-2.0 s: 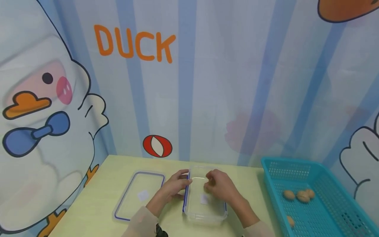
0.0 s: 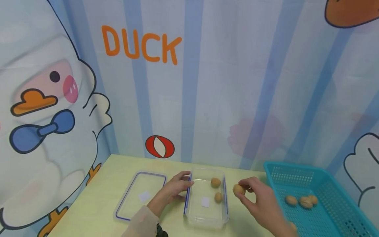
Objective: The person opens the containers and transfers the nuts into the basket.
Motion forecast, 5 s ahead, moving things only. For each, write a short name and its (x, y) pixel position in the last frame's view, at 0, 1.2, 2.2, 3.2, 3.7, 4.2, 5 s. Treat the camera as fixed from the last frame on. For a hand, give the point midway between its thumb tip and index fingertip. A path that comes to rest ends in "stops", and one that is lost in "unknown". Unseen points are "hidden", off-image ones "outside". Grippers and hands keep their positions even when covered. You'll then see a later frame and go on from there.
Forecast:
tan walnut: (239, 190) (287, 201) hidden (309, 223) stops
right hand: (232, 184) (274, 194) (263, 188) (212, 189) (214, 191) stops

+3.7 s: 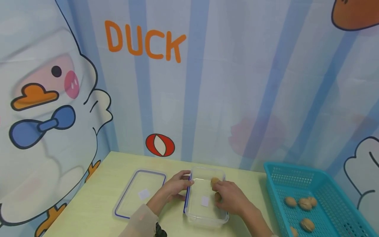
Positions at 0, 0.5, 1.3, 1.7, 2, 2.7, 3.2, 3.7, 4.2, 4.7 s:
tan walnut: (217, 197) (217, 197) (217, 198) (216, 196) (214, 195) (258, 188) (283, 192) (288, 202) hidden hidden
right hand: (214, 191) (214, 190) (215, 192) (213, 188) (211, 188) (252, 181) (273, 182) (276, 192) (275, 193) (244, 181)

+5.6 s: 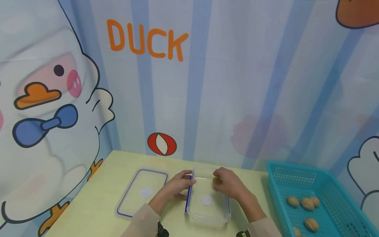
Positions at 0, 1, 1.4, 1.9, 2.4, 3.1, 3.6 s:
tan walnut: (217, 182) (215, 187) (212, 190) (224, 192) (253, 196) (291, 200) (290, 204)
right hand: (213, 176) (211, 181) (209, 183) (219, 186) (247, 189) (281, 190) (276, 196)

